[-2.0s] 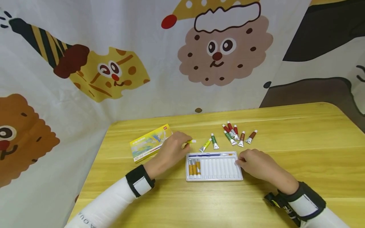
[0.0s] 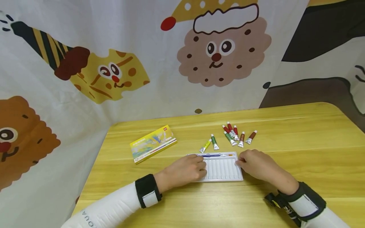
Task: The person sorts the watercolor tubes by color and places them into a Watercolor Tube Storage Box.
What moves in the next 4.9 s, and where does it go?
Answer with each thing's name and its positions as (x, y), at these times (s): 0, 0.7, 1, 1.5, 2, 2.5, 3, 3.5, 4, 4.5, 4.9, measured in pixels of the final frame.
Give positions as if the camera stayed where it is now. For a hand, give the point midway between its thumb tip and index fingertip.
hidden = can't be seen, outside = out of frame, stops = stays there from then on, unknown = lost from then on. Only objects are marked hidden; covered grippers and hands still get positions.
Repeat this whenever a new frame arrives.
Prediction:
left hand: (202, 174) (202, 173) (204, 171) (202, 171) (205, 176) (205, 176) (205, 176) (204, 175) (206, 173) (209, 146) (210, 149)

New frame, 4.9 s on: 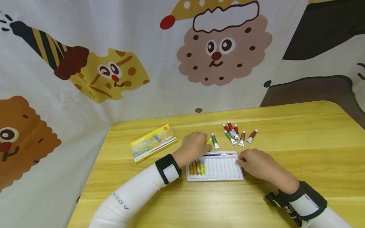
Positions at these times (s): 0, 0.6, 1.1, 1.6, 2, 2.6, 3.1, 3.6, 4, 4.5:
yellow watercolor tube: (208, 142) (205, 141) (198, 137) (198, 155) (205, 165) (206, 168) stops
left hand: (210, 148) (205, 146) (202, 139) (206, 155) (209, 169) (207, 175) (209, 170) (203, 170) (206, 173) (209, 174)

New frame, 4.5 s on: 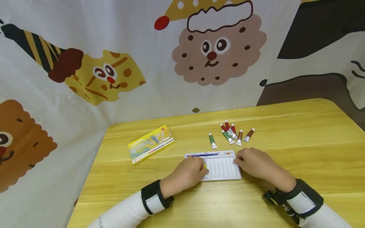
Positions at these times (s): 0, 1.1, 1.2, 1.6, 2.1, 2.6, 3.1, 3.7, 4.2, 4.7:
left hand: (207, 174) (193, 164) (189, 164) (184, 172) stops
right hand: (239, 165) (239, 165) (239, 165) (238, 165) (238, 166) (237, 144) (232, 141) (232, 143) (232, 143) (229, 141)

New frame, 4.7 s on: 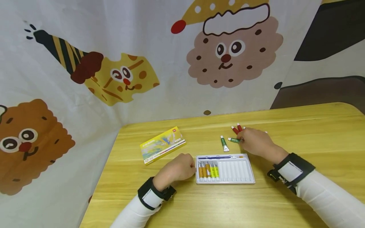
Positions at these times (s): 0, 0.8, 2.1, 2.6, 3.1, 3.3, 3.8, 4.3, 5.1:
green watercolor tube: (235, 141) (232, 142) (234, 144) (227, 161) (224, 171) (221, 173) stops
right hand: (241, 144) (239, 141) (234, 144) (226, 161) (224, 171) (223, 173) (223, 173) (226, 176) (225, 177)

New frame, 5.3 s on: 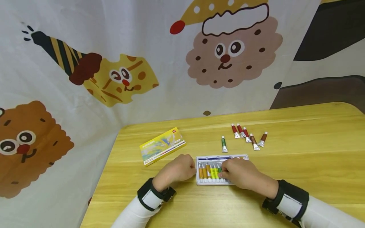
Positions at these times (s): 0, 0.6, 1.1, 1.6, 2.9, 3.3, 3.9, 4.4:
green watercolor tube: (224, 143) (224, 143) (224, 143) (224, 143) (228, 136) (229, 145) (228, 168) (225, 172)
right hand: (225, 178) (225, 178) (224, 172) (228, 141) (230, 142) (230, 147) (227, 169) (226, 173)

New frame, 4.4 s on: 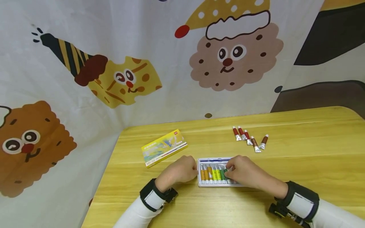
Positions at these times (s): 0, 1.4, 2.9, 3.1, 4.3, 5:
brown watercolor tube: (265, 141) (265, 141) (265, 141) (265, 141) (267, 142) (257, 138)
right hand: (227, 174) (231, 180) (232, 168) (238, 157) (271, 145) (257, 142)

